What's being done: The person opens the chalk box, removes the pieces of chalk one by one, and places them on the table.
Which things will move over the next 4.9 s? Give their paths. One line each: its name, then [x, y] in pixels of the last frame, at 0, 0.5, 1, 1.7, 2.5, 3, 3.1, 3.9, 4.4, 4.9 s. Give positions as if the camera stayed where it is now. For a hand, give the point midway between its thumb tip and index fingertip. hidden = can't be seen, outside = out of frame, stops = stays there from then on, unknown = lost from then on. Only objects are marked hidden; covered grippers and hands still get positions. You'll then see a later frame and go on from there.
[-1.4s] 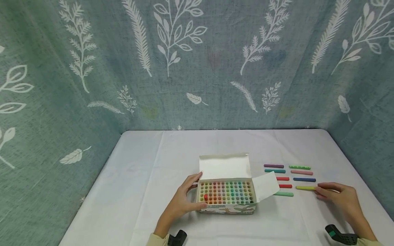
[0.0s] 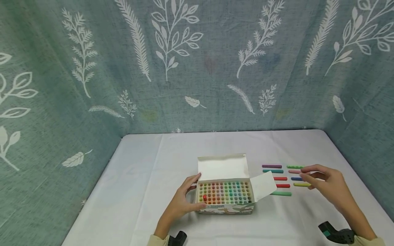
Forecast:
red chalk stick: [205, 198] [205, 198] [205, 198] [205, 198] [205, 198] [205, 198] [205, 198] [203, 197] [204, 193] [209, 189]
right hand: [291, 172] [271, 174] [243, 179] [223, 184] [205, 190] [195, 197] [195, 197] [193, 198] [194, 192] [203, 184]

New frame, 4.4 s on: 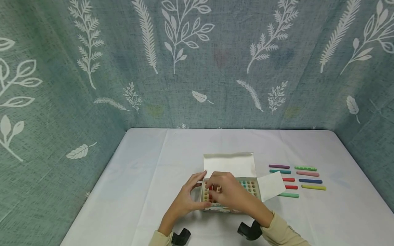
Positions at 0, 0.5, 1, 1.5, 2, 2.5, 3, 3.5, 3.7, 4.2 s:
red chalk stick: [211, 191] [217, 187] [227, 182] [242, 178] [257, 173] [272, 171] [292, 173] [305, 180] [311, 183] [316, 191]
right hand: [201, 190] [211, 182] [226, 177] [242, 174] [259, 170] [275, 168] [297, 170] [310, 177] [314, 180] [317, 189]

